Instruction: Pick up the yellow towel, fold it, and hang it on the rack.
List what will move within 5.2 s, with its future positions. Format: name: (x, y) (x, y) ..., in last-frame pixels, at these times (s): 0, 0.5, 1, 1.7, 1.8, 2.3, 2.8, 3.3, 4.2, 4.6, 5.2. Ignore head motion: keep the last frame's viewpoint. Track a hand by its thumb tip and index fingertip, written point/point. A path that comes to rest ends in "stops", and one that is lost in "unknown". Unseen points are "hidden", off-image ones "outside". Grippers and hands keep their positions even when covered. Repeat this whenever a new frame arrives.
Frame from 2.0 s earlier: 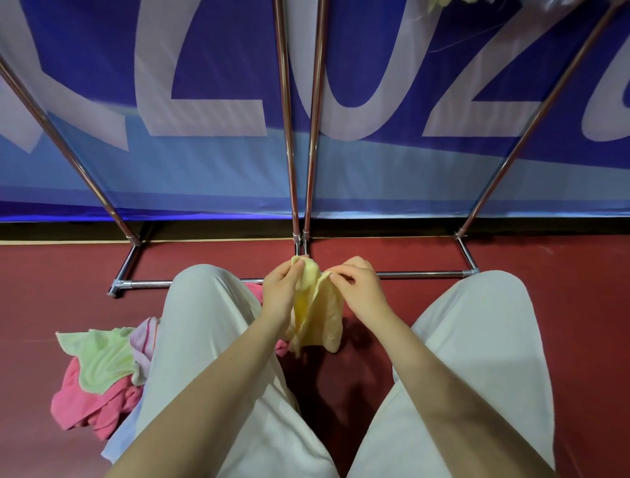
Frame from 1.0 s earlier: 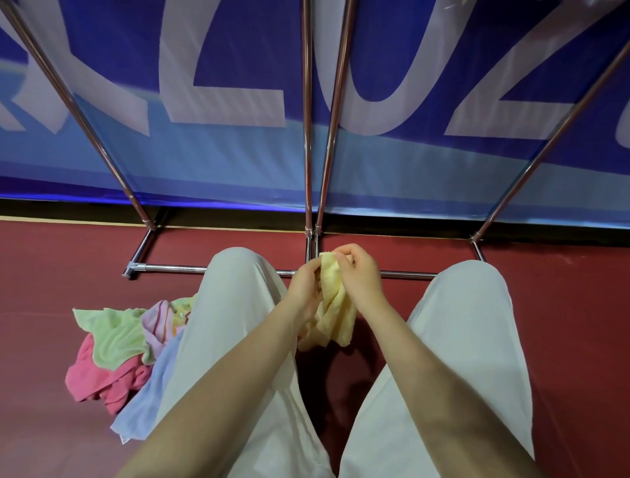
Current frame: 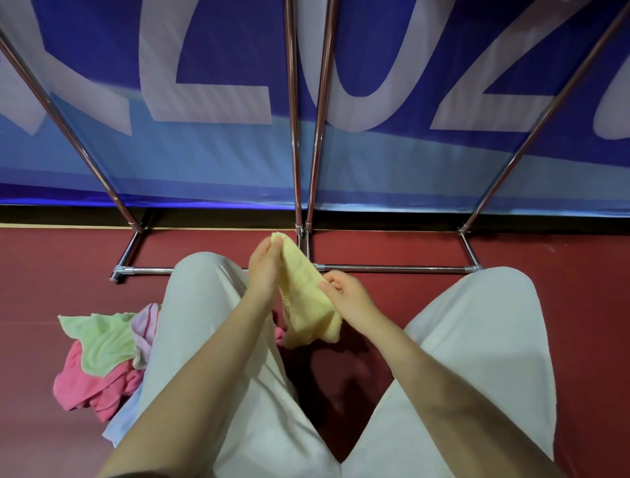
plain yellow towel: (305, 296) (290, 303) (286, 285) (321, 287) (323, 284) (322, 290) (332, 280) (325, 299) (322, 293) (323, 304) (337, 306)
left hand: (280, 239)/(289, 247) (222, 223)/(235, 223) (234, 225)/(247, 232) (227, 237)/(239, 239) (231, 240)/(245, 245) (239, 239)/(249, 244) (242, 244)/(254, 251) (258, 241)/(268, 249) (308, 244)/(321, 247) (308, 238)/(325, 244) (343, 246)/(356, 257)
right hand: (319, 284)/(319, 291) (328, 308)/(338, 304) (354, 299)/(353, 302) (382, 249)/(382, 249) (385, 248)/(385, 248) (398, 246)/(396, 250) (393, 249)/(392, 253) (384, 258)/(380, 248) (337, 252)/(330, 251) (326, 254)/(323, 254) (351, 246)/(351, 248)

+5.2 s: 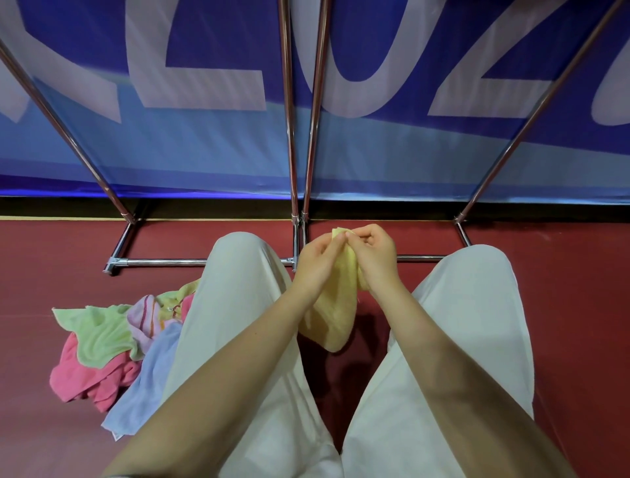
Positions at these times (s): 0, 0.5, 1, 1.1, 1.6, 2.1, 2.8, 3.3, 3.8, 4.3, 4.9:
plain yellow towel: (335, 294) (319, 276) (338, 286) (336, 284) (332, 272) (334, 274) (337, 287) (329, 275) (328, 278) (333, 279) (329, 275)
left hand: (340, 233)/(354, 244) (309, 225)/(318, 240) (315, 227)/(326, 237) (325, 232)/(336, 243) (315, 229)/(326, 237) (299, 227)/(314, 234) (317, 236)/(329, 239) (317, 229)/(331, 231) (320, 231)/(329, 233) (329, 221)/(341, 228) (328, 227)/(336, 233)
right hand: (348, 233)/(349, 236) (347, 261)/(342, 259) (361, 262)/(360, 245) (364, 266)/(364, 251) (360, 270)/(375, 276) (376, 246)/(377, 260) (356, 238)/(354, 248) (328, 235)/(327, 235) (326, 236)/(347, 225) (344, 223)/(336, 236) (343, 226)/(337, 227)

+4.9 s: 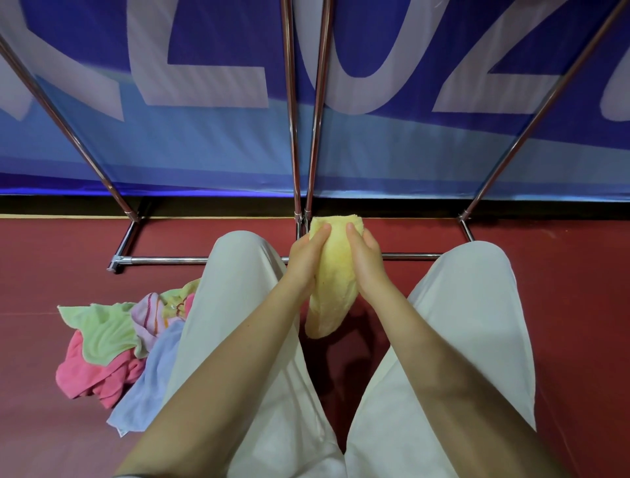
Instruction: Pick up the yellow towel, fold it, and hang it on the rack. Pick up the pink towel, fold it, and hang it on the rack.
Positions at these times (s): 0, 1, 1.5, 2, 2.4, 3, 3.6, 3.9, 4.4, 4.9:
plain yellow towel: (333, 274) (338, 23) outside outside outside outside outside outside stops
left hand: (331, 226)/(339, 232) outside outside outside outside outside outside outside (185, 125)/(206, 136) (187, 249)/(199, 247)
right hand: (347, 225)/(340, 225) outside outside outside outside outside outside outside (258, 128)/(253, 137) (242, 243)/(240, 248)

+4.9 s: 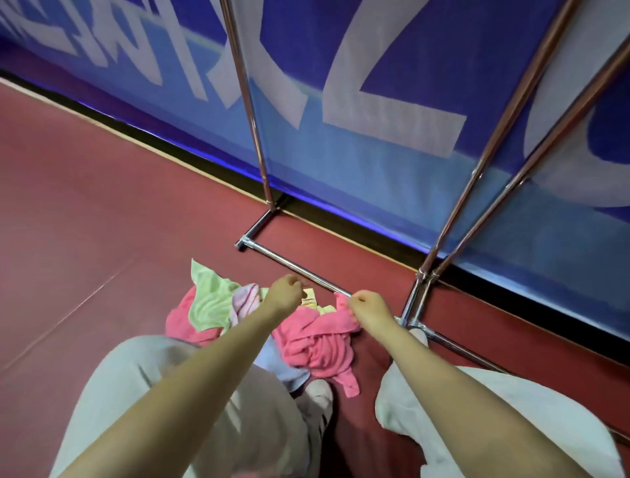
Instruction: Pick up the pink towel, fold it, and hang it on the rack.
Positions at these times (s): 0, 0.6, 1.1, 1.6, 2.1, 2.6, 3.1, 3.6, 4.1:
pink towel: (318, 341) (318, 336) (319, 335) (322, 304) (314, 339) (292, 354) (275, 350) (237, 372) (252, 384)
left hand: (295, 286)/(307, 288) (302, 329)/(302, 329) (300, 328)/(298, 339) (292, 258)/(297, 268) (274, 272)/(285, 280) (197, 273)/(208, 275) (202, 282)/(209, 277) (231, 305)/(241, 318) (240, 307)/(242, 323)
right hand: (350, 305)/(345, 312) (333, 327)/(327, 318) (341, 316)/(342, 320) (349, 259)/(349, 273) (354, 315)/(367, 337) (355, 331)/(362, 351) (342, 315)/(340, 311) (263, 333)/(262, 312) (275, 320)/(273, 334)

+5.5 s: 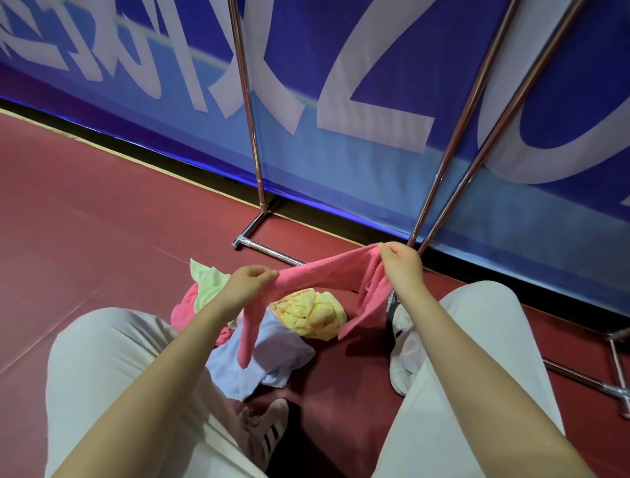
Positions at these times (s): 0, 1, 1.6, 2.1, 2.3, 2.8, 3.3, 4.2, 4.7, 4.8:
pink towel: (320, 277) (285, 323) (308, 286) (310, 292) (300, 309) (299, 293) (301, 293) (300, 295) (306, 300) (307, 300)
left hand: (275, 272)/(276, 285) (278, 267)/(281, 270) (268, 283)/(262, 290) (252, 248)/(261, 244) (266, 244)/(278, 237) (286, 248)/(300, 245) (280, 244)/(294, 240) (277, 242)/(294, 238) (295, 250)/(307, 253) (293, 252)/(309, 256)
right hand: (383, 244)/(376, 257) (303, 269)/(298, 271) (369, 247)/(358, 247) (371, 253)/(363, 250) (340, 255)/(334, 254) (310, 251)/(307, 250) (309, 244)/(309, 246) (304, 243)/(302, 251) (306, 243)/(308, 253) (307, 244)/(310, 254)

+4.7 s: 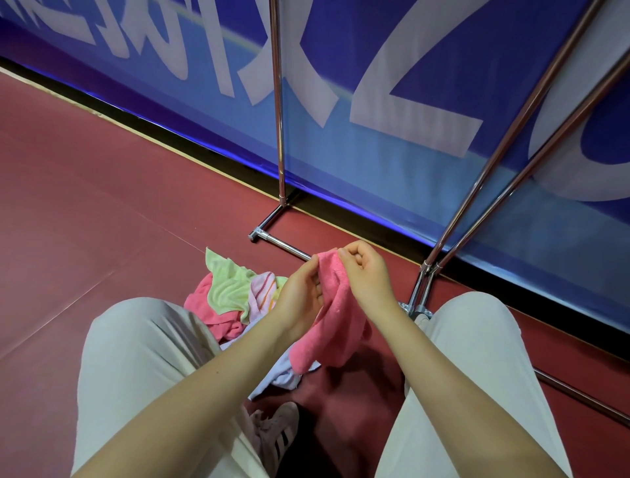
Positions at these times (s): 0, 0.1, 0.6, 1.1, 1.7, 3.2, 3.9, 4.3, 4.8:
pink towel: (335, 313) (335, 313) (328, 315) (293, 299) (256, 312) (327, 288) (334, 301) (311, 307) (295, 306)
left hand: (326, 258)/(340, 263) (323, 260)/(342, 267) (313, 255)/(333, 258) (263, 226)/(279, 234) (182, 224)/(203, 227) (230, 235)/(241, 239) (278, 240)/(284, 252) (284, 249)/(303, 261) (276, 260)/(292, 266)
right hand: (338, 251)/(340, 262) (339, 251)/(341, 263) (330, 259)/(332, 269) (323, 298)/(323, 301) (324, 326)/(328, 304) (420, 261)/(418, 258) (397, 261)/(393, 246) (322, 272)/(316, 262) (307, 266)/(299, 259)

